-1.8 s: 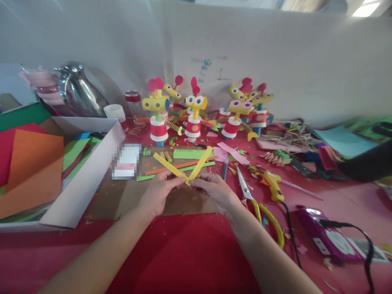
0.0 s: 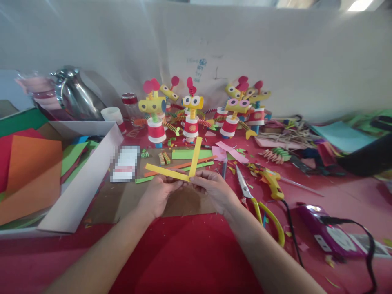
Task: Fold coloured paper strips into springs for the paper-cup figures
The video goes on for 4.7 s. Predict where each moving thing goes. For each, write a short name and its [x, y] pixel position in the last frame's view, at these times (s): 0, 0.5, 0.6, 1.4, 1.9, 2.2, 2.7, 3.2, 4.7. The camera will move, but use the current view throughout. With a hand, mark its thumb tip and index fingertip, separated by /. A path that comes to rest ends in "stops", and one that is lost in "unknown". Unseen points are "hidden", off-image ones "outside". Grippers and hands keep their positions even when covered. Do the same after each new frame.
right hand: [190, 178]/[191, 180] [187, 180]/[189, 182] [187, 181]/[188, 183] [187, 179]/[185, 175] [189, 177]/[189, 180] [190, 180]/[187, 181] [188, 177]/[187, 178] [187, 176]/[185, 176] [191, 174]/[190, 176]

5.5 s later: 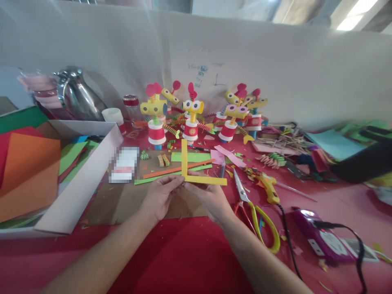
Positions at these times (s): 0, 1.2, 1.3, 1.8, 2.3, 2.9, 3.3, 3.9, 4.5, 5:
left hand: [185, 178]/[182, 178] [184, 180]/[182, 184] [183, 179]/[180, 183] [188, 185]/[189, 181] [187, 181]/[188, 180] [188, 183]/[185, 186] [185, 179]/[182, 180] stops
right hand: [186, 182]/[186, 175] [186, 180]/[184, 184] [186, 180]/[185, 183] [191, 177]/[191, 184] [188, 179]/[189, 179] [187, 184]/[189, 183] [187, 180]/[186, 178] [187, 181]/[187, 182] [186, 180]/[186, 183] [189, 178]/[189, 182]

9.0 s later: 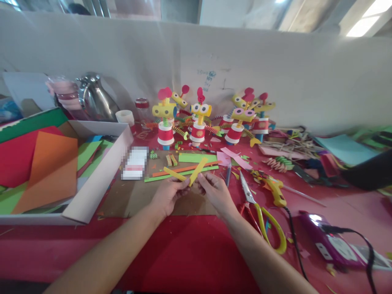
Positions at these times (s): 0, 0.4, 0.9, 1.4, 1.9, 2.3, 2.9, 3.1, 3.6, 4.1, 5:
right hand: [198, 173]/[198, 183] [191, 182]/[191, 181] [193, 181]/[194, 182] [193, 180]/[191, 182] [195, 177]/[194, 180] [194, 177]/[192, 180] [193, 178]/[192, 181] [193, 179]/[192, 181] [192, 179]/[192, 183] stops

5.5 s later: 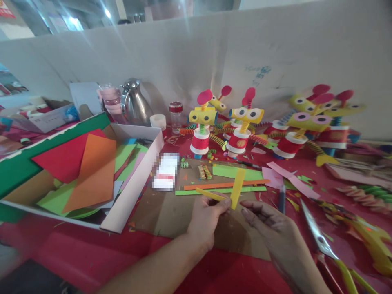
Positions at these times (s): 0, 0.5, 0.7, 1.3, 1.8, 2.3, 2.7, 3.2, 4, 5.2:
yellow folded paper strips: [233, 204] [234, 205] [235, 206] [240, 206] [240, 206] [243, 207] [246, 209] [246, 211] [237, 209] [237, 211]
left hand: [234, 199]/[230, 201] [237, 199]/[231, 203] [237, 200]/[231, 204] [244, 204]/[241, 209] [243, 204]/[241, 208] [243, 205]/[243, 205] [238, 209]/[236, 202] [249, 212]/[237, 204] [244, 208]/[240, 210] [248, 210]/[239, 209]
right hand: [241, 209]/[241, 204] [241, 208]/[239, 206] [251, 204]/[247, 205] [240, 210]/[239, 206] [240, 209]/[237, 207] [247, 206]/[244, 208] [251, 207]/[246, 209] [250, 212]/[241, 210] [239, 212]/[234, 207] [240, 213]/[236, 208]

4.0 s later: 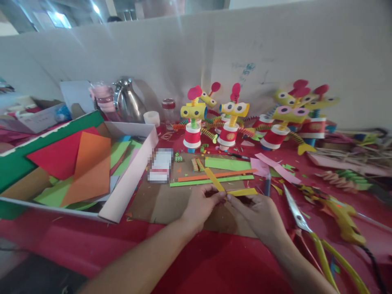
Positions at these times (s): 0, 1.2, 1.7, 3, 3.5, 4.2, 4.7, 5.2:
yellow folded paper strips: [225, 194] [225, 195] [226, 193] [234, 192] [234, 192] [232, 191] stops
left hand: [230, 192]/[227, 195] [233, 193]/[227, 194] [232, 189]/[230, 194] [238, 195]/[238, 195] [234, 192]/[230, 208] [235, 190]/[228, 203] [236, 190]/[231, 199] [231, 189]/[228, 200]
right hand: [227, 196]/[223, 193] [227, 197]/[224, 194] [226, 196]/[227, 199] [234, 194]/[236, 200] [233, 194]/[234, 199] [232, 193]/[232, 195] [233, 193]/[231, 193] [232, 194]/[229, 191]

